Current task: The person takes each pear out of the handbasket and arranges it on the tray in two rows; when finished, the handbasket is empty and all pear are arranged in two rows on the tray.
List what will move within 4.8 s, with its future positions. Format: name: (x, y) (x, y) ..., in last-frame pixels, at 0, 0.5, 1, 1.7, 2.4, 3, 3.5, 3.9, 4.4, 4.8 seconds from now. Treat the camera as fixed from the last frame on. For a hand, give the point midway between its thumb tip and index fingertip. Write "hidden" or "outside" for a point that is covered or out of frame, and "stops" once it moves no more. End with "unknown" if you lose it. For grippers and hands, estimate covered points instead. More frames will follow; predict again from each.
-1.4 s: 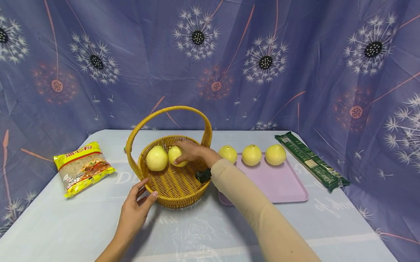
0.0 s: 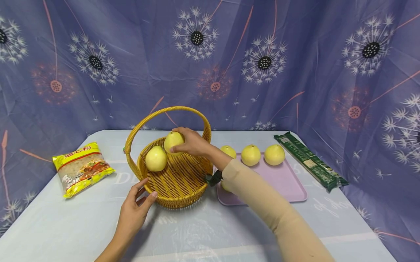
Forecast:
yellow pear: (174, 143) (177, 144) (187, 146) (211, 148) (238, 155) (258, 165) (262, 171) (261, 174) (260, 177) (260, 178)
right hand: (170, 139) (173, 140) (183, 141) (208, 143) (238, 152) (259, 162) (263, 168) (263, 171) (261, 173) (261, 175)

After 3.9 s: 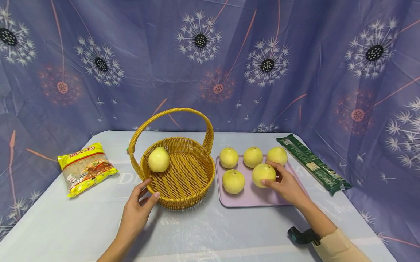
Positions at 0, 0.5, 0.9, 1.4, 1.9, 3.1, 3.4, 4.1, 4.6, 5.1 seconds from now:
right hand: (265, 173) (264, 175) (263, 177) (264, 177) (263, 177) (264, 177) (264, 175) (252, 164) (212, 153) (177, 144)

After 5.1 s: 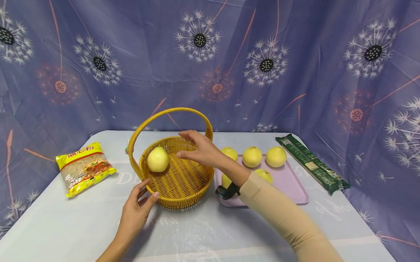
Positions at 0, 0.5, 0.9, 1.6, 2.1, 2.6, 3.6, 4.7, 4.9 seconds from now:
right hand: (176, 144) (159, 134) (156, 132) (155, 146) (156, 151) (156, 154) (152, 161) stops

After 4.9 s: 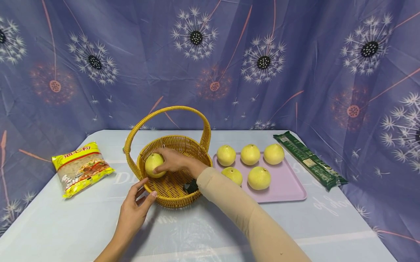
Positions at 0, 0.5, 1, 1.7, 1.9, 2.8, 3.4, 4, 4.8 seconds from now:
yellow pear: (155, 166) (156, 165) (157, 165) (156, 166) (156, 165) (157, 152) (156, 145) (161, 147) (184, 153)
right hand: (151, 163) (151, 164) (151, 162) (150, 163) (150, 163) (151, 149) (151, 141) (157, 142) (181, 148)

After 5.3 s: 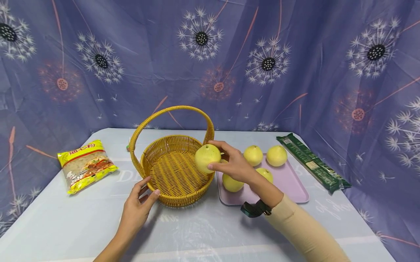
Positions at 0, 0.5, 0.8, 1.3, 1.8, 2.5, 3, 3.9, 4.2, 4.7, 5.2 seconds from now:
yellow pear: (208, 159) (246, 164) (269, 168) (290, 167) (294, 169) (290, 173) (288, 175) stops
right hand: (208, 154) (249, 161) (273, 164) (296, 164) (300, 166) (295, 170) (294, 171) stops

